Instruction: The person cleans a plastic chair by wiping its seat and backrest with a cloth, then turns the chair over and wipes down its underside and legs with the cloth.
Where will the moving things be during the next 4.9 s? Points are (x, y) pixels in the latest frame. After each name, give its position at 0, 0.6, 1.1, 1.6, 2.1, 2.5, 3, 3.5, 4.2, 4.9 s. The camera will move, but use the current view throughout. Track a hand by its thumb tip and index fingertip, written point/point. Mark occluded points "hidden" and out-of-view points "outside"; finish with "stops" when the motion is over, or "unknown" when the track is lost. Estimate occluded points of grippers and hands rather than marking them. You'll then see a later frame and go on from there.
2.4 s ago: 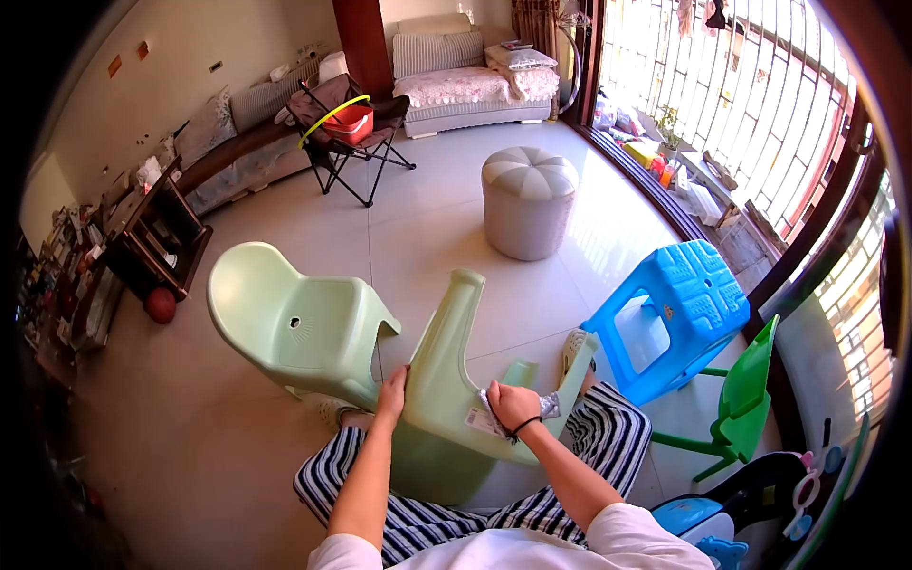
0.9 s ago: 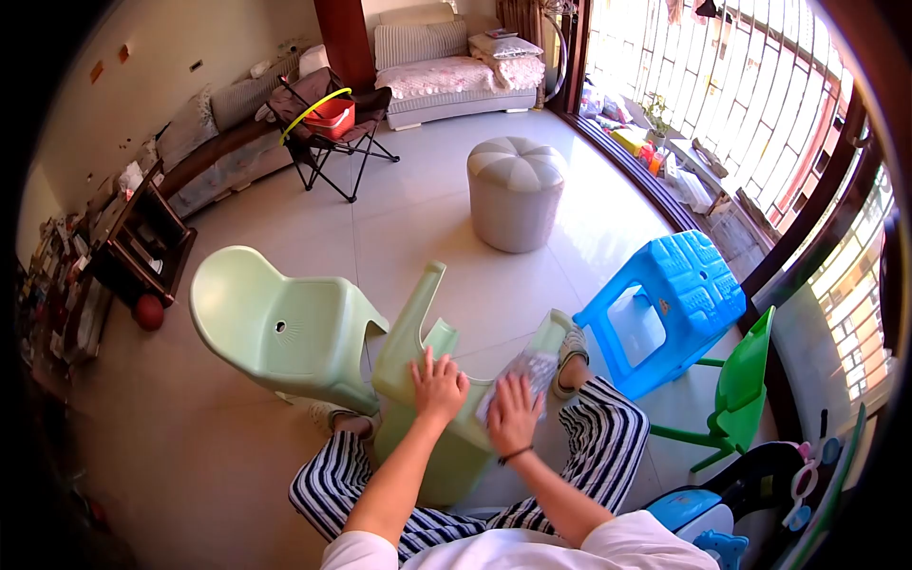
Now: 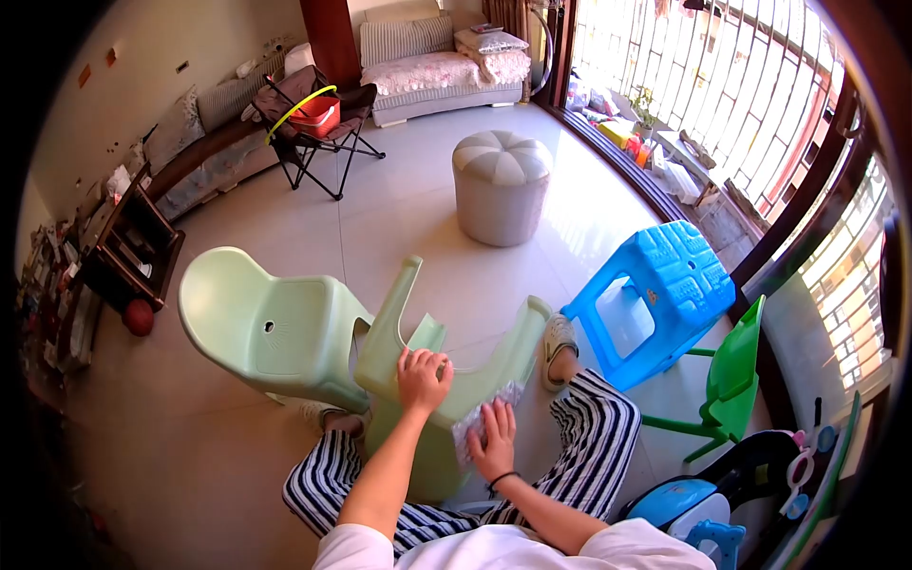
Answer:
grey quilted cloth: (486, 419) (495, 420) (535, 329) (497, 389) (494, 408) (535, 343) (488, 416) (488, 404) (480, 399) (502, 389)
left hand: (449, 363)/(442, 365) (454, 367)/(448, 370) (458, 370)/(452, 372) (454, 369)/(448, 370) (451, 368)/(446, 368) (461, 373)/(455, 374) (448, 363)/(446, 364) (428, 349)/(440, 346) (433, 353)/(444, 350) (446, 360)/(451, 354)
right hand: (474, 434)/(486, 409) (490, 422)/(518, 405) (524, 333)/(545, 314) (478, 412)/(479, 387) (482, 427)/(489, 404) (527, 348)/(534, 328) (463, 447)/(462, 423) (466, 448)/(454, 427) (456, 444)/(443, 426) (489, 407)/(499, 381)

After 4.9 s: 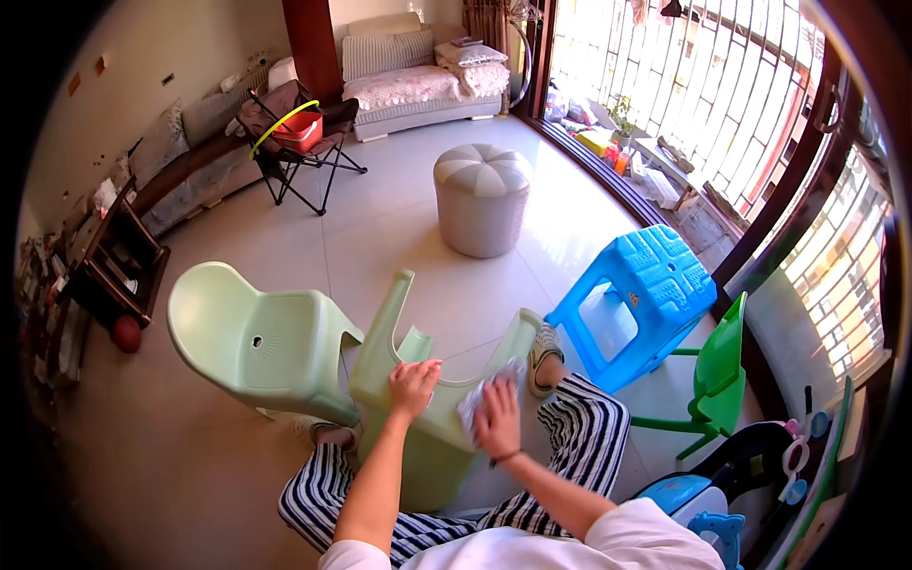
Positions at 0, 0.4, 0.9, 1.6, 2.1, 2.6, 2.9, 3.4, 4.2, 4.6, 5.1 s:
pale green plastic chair: (437, 413) (437, 413) (435, 408) (426, 403) (425, 399) stops
grey quilted cloth: (490, 395) (495, 382) (469, 410) (436, 355) (459, 307) (409, 395) (446, 299) (419, 361) (411, 401) (451, 414) (481, 442)
left hand: (434, 368)/(438, 363) (440, 371)/(441, 376) (455, 361)/(443, 375) (392, 332)/(401, 348) (395, 325)/(418, 353) (378, 324)/(399, 351) (381, 325)/(400, 350) (376, 323)/(395, 349) stops
right hand: (479, 413)/(487, 387) (490, 390)/(495, 367) (462, 431)/(478, 402) (427, 380)/(429, 354) (444, 324)/(449, 301) (405, 422)/(389, 402) (431, 315)/(436, 291) (404, 387)/(396, 363) (403, 436)/(391, 414) (437, 432)/(450, 404) (475, 436)/(489, 423)

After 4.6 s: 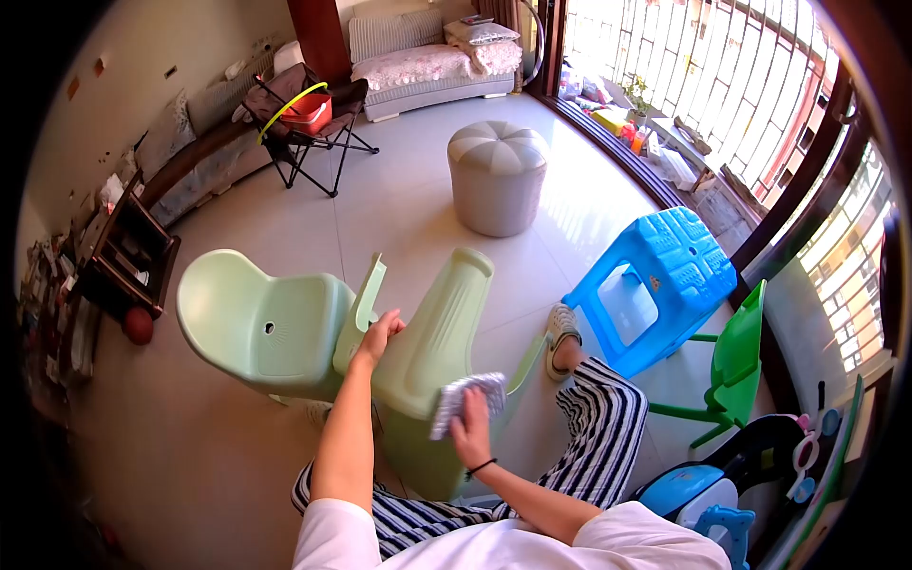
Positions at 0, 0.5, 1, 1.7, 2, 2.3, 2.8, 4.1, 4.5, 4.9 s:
grey quilted cloth: (467, 400) (497, 427) (439, 390) (433, 372) (490, 400) (458, 393) (460, 275) (411, 356) (452, 272) (469, 379)
left hand: (394, 310)/(407, 335) (395, 310)/(408, 334) (393, 314)/(405, 336) (392, 314)/(403, 335) (398, 313)/(407, 334) (394, 314)/(405, 334) (395, 308)/(417, 330) (381, 306)/(399, 318) (389, 308)/(406, 325) (389, 310)/(409, 330)
right hand: (453, 419)/(467, 391) (491, 422)/(505, 407) (432, 430)/(421, 403) (416, 414)/(411, 381) (472, 420)/(482, 393) (439, 424)/(448, 394) (440, 319)/(437, 297) (424, 388)/(407, 374) (439, 316)/(435, 294) (459, 408)/(465, 382)

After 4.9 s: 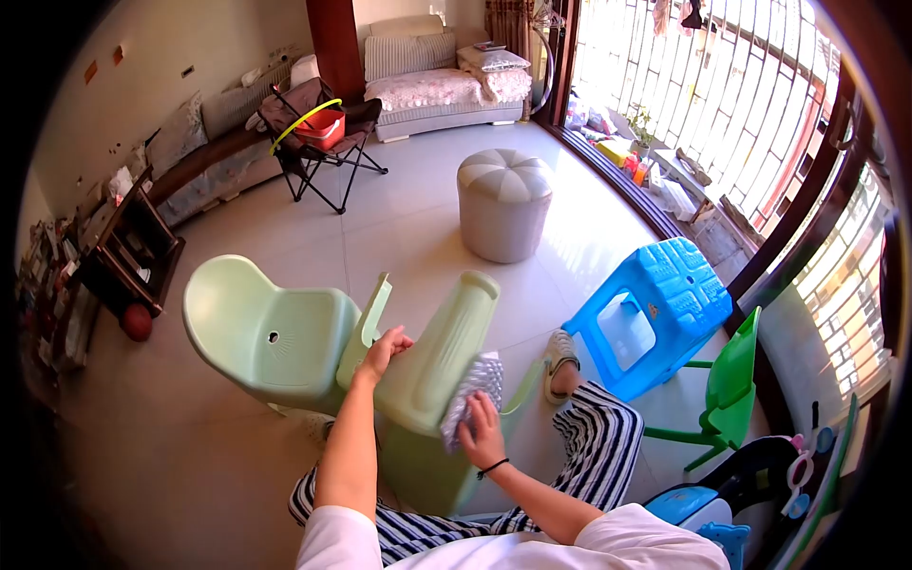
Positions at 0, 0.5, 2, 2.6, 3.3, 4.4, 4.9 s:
pale green plastic chair: (437, 400) (441, 402) (445, 417) stops
grey quilted cloth: (473, 396) (475, 430) (415, 385) (432, 418) (476, 434) (550, 370) (515, 423)
left hand: (398, 327)/(416, 347) (413, 343)/(407, 355) (381, 336)/(396, 336) (394, 343)/(388, 334) (394, 342)/(388, 333) (411, 357)/(386, 335) (404, 355)/(381, 335)
right hand: (462, 424)/(469, 399) (474, 418)/(468, 408) (399, 418)/(395, 386) (416, 448)/(412, 420) (455, 452)/(464, 425) (546, 374)/(568, 360) (510, 431)/(531, 413)

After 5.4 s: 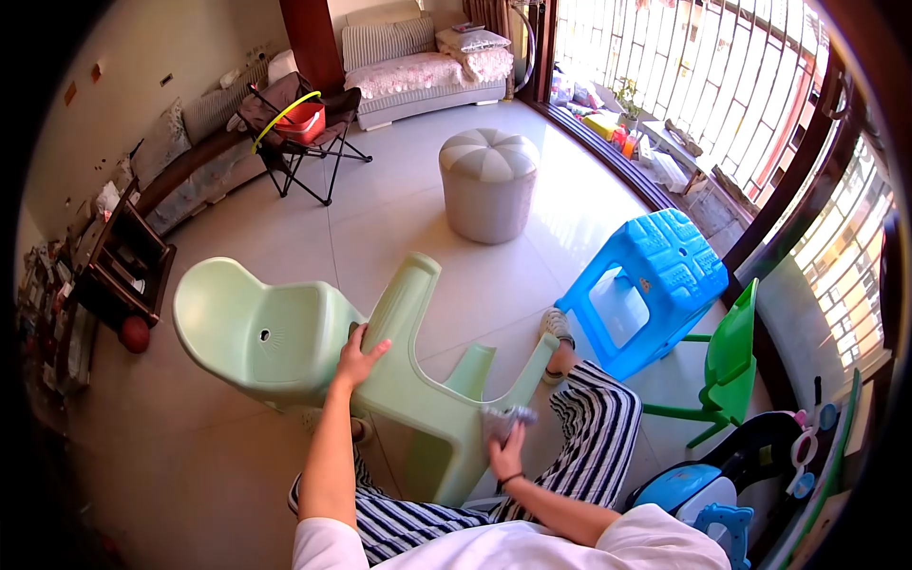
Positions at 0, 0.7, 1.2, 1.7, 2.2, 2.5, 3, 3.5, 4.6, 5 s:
pale green plastic chair: (439, 406) (437, 402) (431, 389) (433, 382) (431, 382) (435, 385) (432, 384) stops
grey quilted cloth: (507, 422) (508, 408) (463, 437) (531, 324) (464, 402) (509, 316) (503, 329) (506, 326) (462, 434) (506, 316)
left hand: (388, 344)/(366, 325) (379, 342)/(358, 326) (447, 373)/(437, 377) (466, 359)/(458, 367) (432, 373)/(435, 366) (432, 380)/(438, 366) (434, 380)/(437, 367) (433, 380)/(432, 364) (432, 379)/(432, 364) (435, 362)/(436, 364)
right hand: (490, 438)/(516, 418) (511, 401)/(512, 399) (469, 426)/(475, 421) (522, 348)/(527, 330) (454, 446)/(445, 425) (490, 342)/(499, 320) (487, 348)/(500, 327) (502, 324)/(520, 315) (458, 430)/(486, 413) (490, 330)/(511, 308)

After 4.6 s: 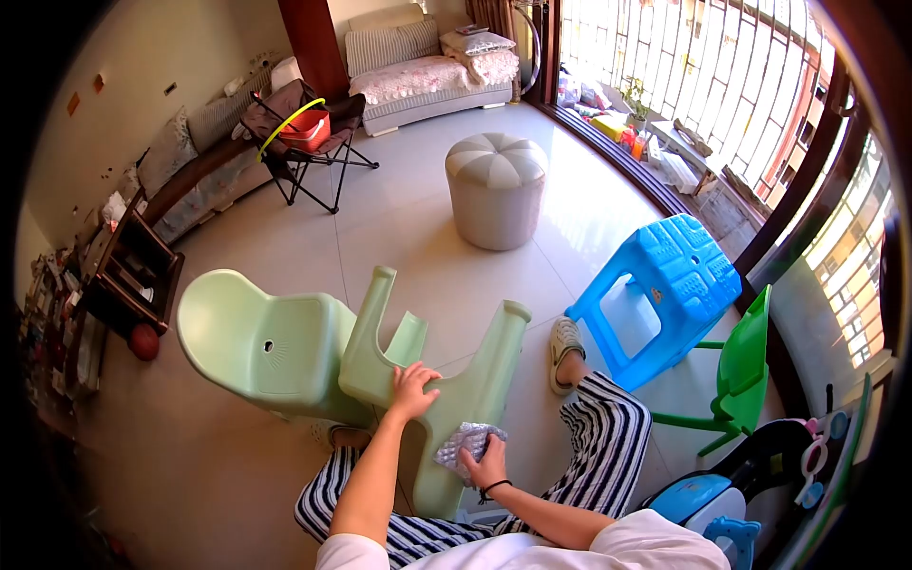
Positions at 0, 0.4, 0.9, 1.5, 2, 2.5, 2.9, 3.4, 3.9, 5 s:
grey quilted cloth: (469, 449) (513, 329) (485, 395) (468, 434) (511, 348) (514, 318) (512, 340) (469, 417) (483, 439) (504, 398)
left hand: (438, 393)/(439, 379) (441, 376)/(442, 378) (434, 369)/(441, 378) (438, 370)/(442, 378) (440, 371)/(441, 378) (445, 374)/(442, 377) (443, 376)/(441, 378) (443, 383)/(442, 377) (470, 468)/(431, 435) (471, 488)/(437, 451)
right hand: (465, 444)/(493, 427) (498, 343)/(519, 322) (472, 404)/(479, 384) (458, 467)/(448, 450) (505, 370)/(511, 347) (508, 333)/(516, 312) (507, 346)/(525, 328) (456, 441)/(454, 423) (475, 459)/(483, 445) (504, 382)/(501, 376)

